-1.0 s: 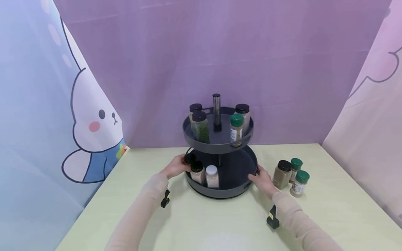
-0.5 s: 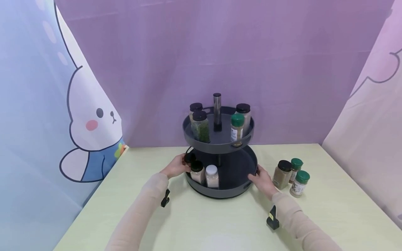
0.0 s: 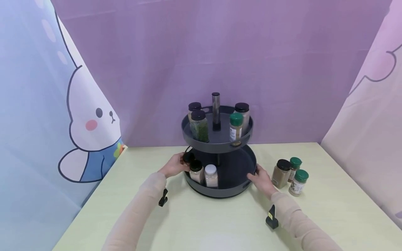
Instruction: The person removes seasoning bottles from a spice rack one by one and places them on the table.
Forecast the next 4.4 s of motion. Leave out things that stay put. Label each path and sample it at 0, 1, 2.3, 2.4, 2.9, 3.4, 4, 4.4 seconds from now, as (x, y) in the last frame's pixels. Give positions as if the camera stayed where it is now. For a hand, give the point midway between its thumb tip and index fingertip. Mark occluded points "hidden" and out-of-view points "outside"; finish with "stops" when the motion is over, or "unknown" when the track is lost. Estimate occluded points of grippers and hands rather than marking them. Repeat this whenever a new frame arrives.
black-lidded jar of orange-brown spice: (189, 160) (187, 154) (164, 157) (162, 157) (157, 161) (155, 164) (152, 168) (151, 168)
left hand: (190, 165) (188, 154) (163, 156) (162, 157) (156, 160) (153, 163) (151, 166) (151, 167)

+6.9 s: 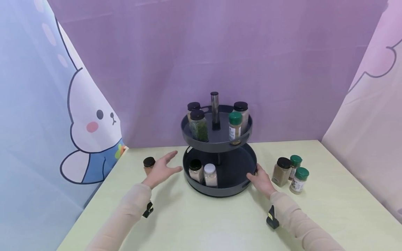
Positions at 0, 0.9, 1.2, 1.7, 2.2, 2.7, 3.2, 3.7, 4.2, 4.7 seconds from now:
black-lidded jar of beige powder: (196, 172) (196, 172) (196, 171) (197, 171) (196, 171) (197, 171) (197, 170) (195, 166) (192, 162) (186, 160)
left hand: (178, 159) (196, 168) (197, 168) (197, 168) (197, 169) (197, 168) (197, 167) (197, 163) (193, 159) (187, 157)

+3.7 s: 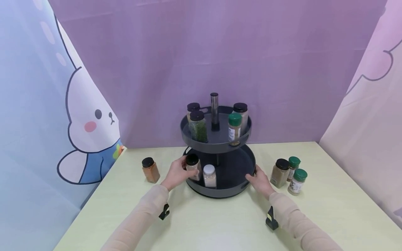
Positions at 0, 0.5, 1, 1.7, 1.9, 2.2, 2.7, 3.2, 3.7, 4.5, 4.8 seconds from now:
black-lidded jar of beige powder: (193, 167) (191, 163) (185, 160) (169, 160) (166, 161) (165, 163) (165, 167) (166, 170) stops
left hand: (196, 164) (192, 159) (186, 157) (170, 157) (167, 157) (166, 159) (165, 165) (166, 167) stops

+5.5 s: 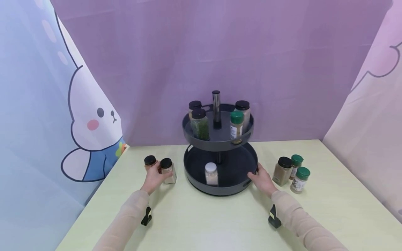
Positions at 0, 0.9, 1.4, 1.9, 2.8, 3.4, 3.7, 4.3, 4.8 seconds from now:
white-lidded jar of white seasoning: (211, 174) (211, 174) (211, 174) (211, 174) (211, 174) (211, 173) (211, 173) (210, 168) (203, 166)
left hand: (168, 167) (173, 156) (194, 165) (208, 172) (212, 176) (212, 175) (212, 175) (212, 168) (204, 166)

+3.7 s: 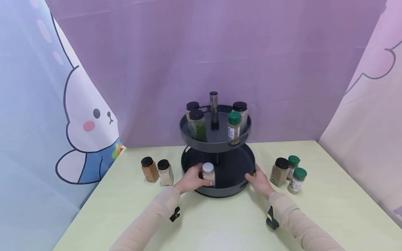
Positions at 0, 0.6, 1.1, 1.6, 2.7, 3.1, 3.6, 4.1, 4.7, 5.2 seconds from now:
white-lidded jar of white seasoning: (209, 174) (207, 169) (201, 167) (182, 166) (163, 177) (158, 179) (153, 182) stops
left hand: (210, 176) (209, 169) (202, 167) (183, 165) (161, 175) (159, 177) (154, 179) stops

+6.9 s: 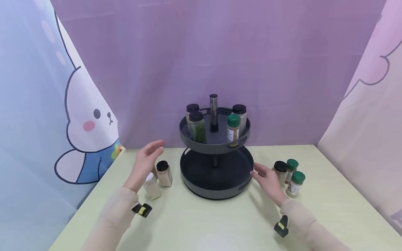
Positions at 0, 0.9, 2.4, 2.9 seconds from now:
left hand: (161, 143) (182, 126) (182, 126) unknown
right hand: (252, 167) (252, 152) (243, 116) unknown

